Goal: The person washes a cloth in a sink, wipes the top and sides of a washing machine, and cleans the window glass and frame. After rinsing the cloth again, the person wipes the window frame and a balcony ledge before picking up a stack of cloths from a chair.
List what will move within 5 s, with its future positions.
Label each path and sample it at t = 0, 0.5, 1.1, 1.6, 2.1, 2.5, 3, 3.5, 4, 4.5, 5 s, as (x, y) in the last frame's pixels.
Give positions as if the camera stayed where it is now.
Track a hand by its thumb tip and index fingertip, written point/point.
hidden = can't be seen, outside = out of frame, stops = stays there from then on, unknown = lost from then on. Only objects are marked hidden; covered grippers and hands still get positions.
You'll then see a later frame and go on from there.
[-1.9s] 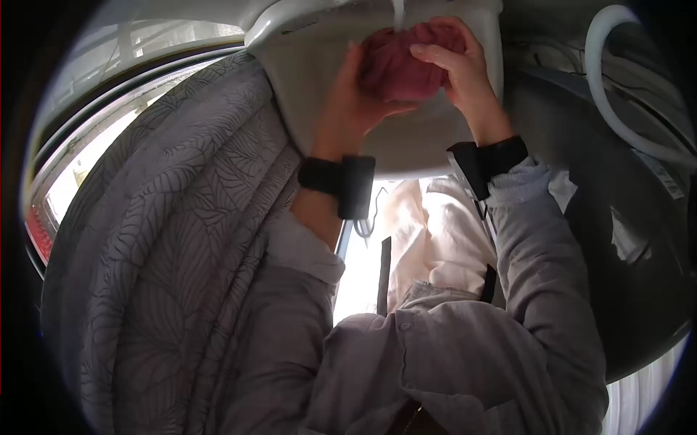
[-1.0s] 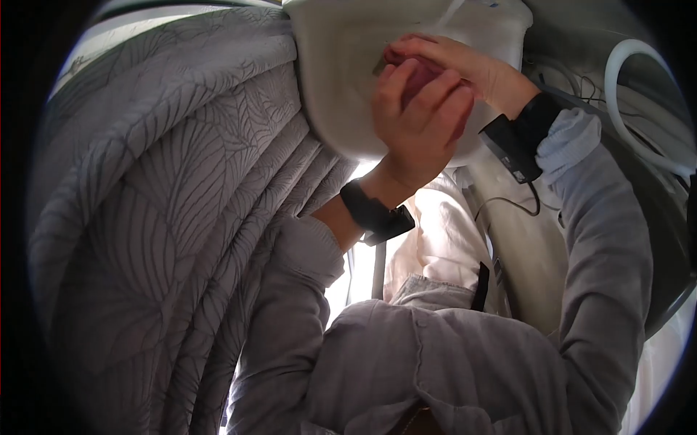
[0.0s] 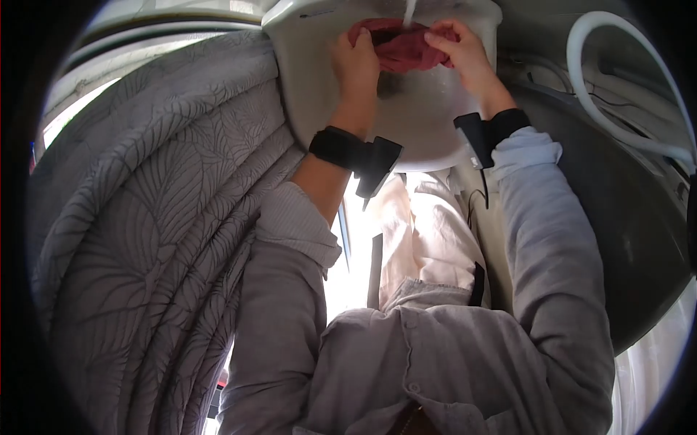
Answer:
pink cloth: (405, 48) (392, 34) (371, 1) (395, 25) (431, 41) (415, 69) (417, 43) (422, 66) (400, 64) (421, 67) (403, 77)
left hand: (363, 29)/(363, 26) outside outside (303, 22)/(331, 16) (375, 37)/(396, 39) (380, 71)/(405, 62) (360, 43)/(388, 57) (399, 40)/(377, 28) (401, 66)/(405, 60) (405, 91)/(398, 43) (365, 45)/(393, 49)
right hand: (425, 34)/(429, 32) (430, 61)/(439, 53) (412, 73)/(426, 26) (427, 18)/(417, 10) (488, 6)/outside (452, 20)/(429, 31) (440, 5)/(427, 3) (446, 43)/(436, 41) (428, 83)/(419, 75) (419, 40)/(416, 39) (417, 69)/(424, 52)

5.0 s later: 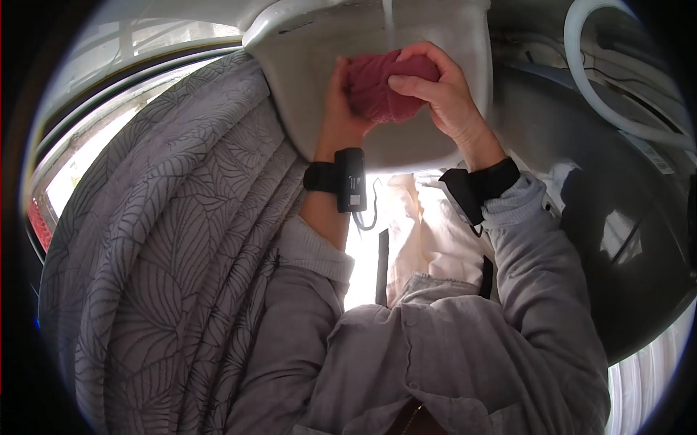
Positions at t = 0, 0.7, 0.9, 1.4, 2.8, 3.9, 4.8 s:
pink cloth: (383, 86) (363, 118) (378, 122) (386, 130) (349, 87) (304, 417) outside
left hand: (342, 57)/(372, 55) (400, 138)/(410, 130) (412, 161)/(419, 156) (424, 148)/(434, 138) (318, 66)/(317, 58) (384, 433)/outside unknown
right hand: (393, 81)/(400, 60) (325, 77)/(328, 90) (332, 120)/(347, 115) (366, 125)/(364, 115) (304, 32)/outside (273, 413)/(183, 280) unknown

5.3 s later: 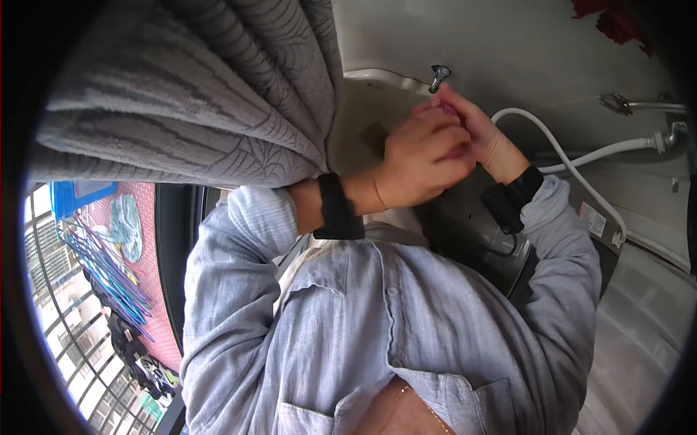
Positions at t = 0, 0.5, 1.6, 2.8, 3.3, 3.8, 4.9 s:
pink cloth: (450, 117) (414, 122) (468, 197) (605, 274) (596, 274) (618, 247) (565, 207)
left hand: (453, 167)/(465, 161) (430, 166)/(436, 159) (445, 142)/(443, 147) (505, 315)/(503, 281) (506, 321)/(505, 283) (511, 323)/(509, 289) (506, 310)/(493, 276)
right hand: (441, 87)/(435, 103) (391, 112)/(399, 111) (486, 221)/(497, 198) (602, 270)/(610, 268) (588, 284)/(598, 276) (614, 257)/(619, 250) (557, 223)/(570, 197)

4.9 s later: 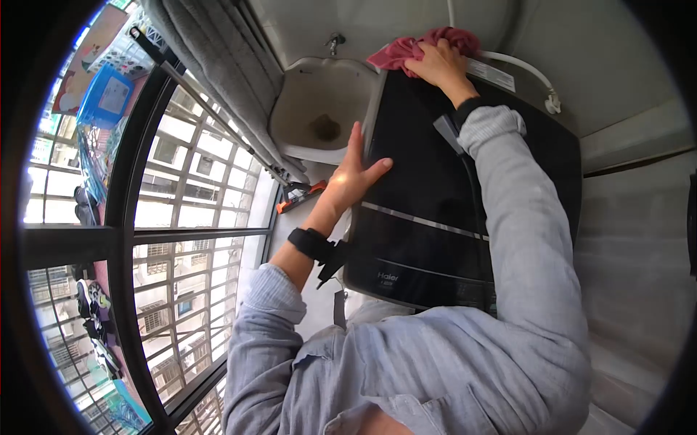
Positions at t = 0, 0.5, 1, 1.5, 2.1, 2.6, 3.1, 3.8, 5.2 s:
pink cloth: (414, 50) (360, 242) (523, 283) (532, 294) (452, 309) (465, 310) (391, 283) (296, 302) (360, 215)
left hand: (389, 163)/(355, 124) (276, 215)/(283, 210) (310, 255)/(314, 250) (314, 307)/(312, 298) (280, 330)/(277, 319) (264, 340)/(262, 330) (258, 351)/(257, 345) (292, 299)/(299, 285) (361, 210)/(361, 203)
right hand: (411, 62)/(419, 44) (386, 281)/(388, 264) (505, 295)/(522, 290) (525, 313)/(540, 307) (456, 299)/(450, 314) (479, 307)/(471, 296) (410, 281)/(399, 268) (366, 296)/(362, 277) (350, 229)/(367, 195)

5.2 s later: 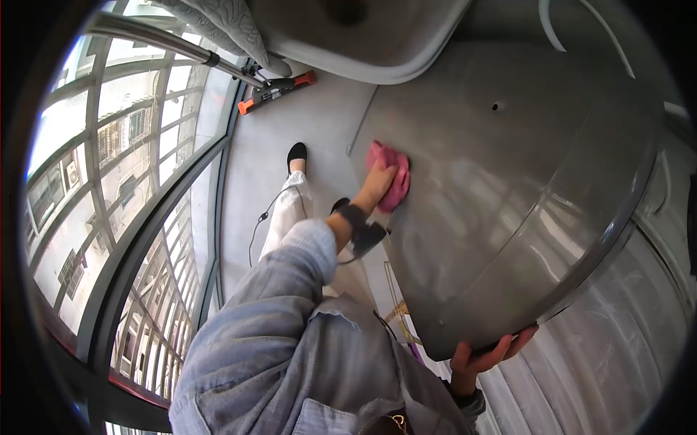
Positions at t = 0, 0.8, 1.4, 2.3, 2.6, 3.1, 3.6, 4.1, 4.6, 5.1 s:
pink cloth: (392, 174) (425, 101) (539, 190) (464, 262) (400, 187) (419, 92) (374, 102) (402, 139) (514, 397) (553, 328)
left hand: (395, 168)/(393, 153) (422, 108)/(424, 100) (526, 224)/(540, 178) (440, 285)/(454, 263) (404, 199)/(406, 175) (423, 85)/(427, 78) (373, 90)/(377, 92) (407, 151)/(410, 132) (463, 416)/(498, 407) (515, 362)/(543, 353)
right hand: (468, 341)/(514, 331) (460, 347)/(507, 334) (465, 347)/(510, 335) (433, 366)/(455, 365) (434, 358)/(468, 357) (416, 331)/(448, 351) (403, 325)/(428, 344) (430, 359)/(458, 368) (434, 361)/(462, 366) (536, 336)/(557, 331)

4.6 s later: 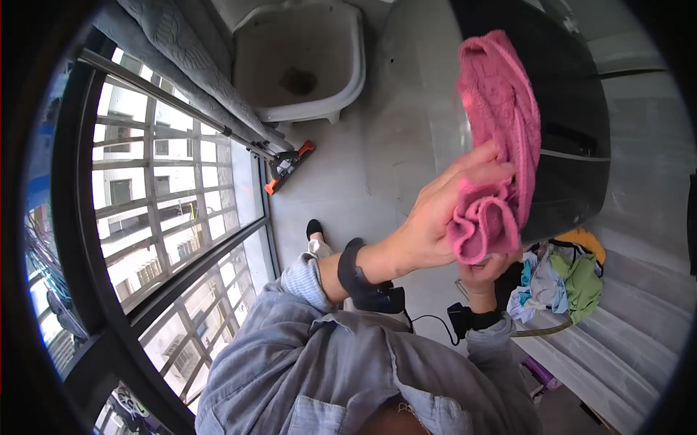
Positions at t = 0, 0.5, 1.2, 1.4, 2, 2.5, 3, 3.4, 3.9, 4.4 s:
pink cloth: (498, 141) (564, 149) (596, 160) (603, 92) (550, 141) (560, 143) (596, 136) (577, 42) (607, 146) (617, 145)
left hand: (496, 230)/(503, 171) (526, 172)/(533, 136) (518, 197)/(538, 164) (516, 195)/(534, 160) (514, 176)/(543, 144) (513, 167)/(526, 133) (508, 167)/(521, 132) (505, 165)/(513, 128) (505, 163)/(511, 130) (579, 220)/(593, 191)
right hand: (465, 245)/(496, 232) (556, 168)/(574, 153) (594, 172)/(606, 165) (596, 91)/(602, 90) (560, 174)/(568, 153) (558, 163)/(564, 146) (606, 150)/(610, 136) (588, 49)/(583, 42) (613, 141)/(601, 136) (624, 140)/(616, 129)

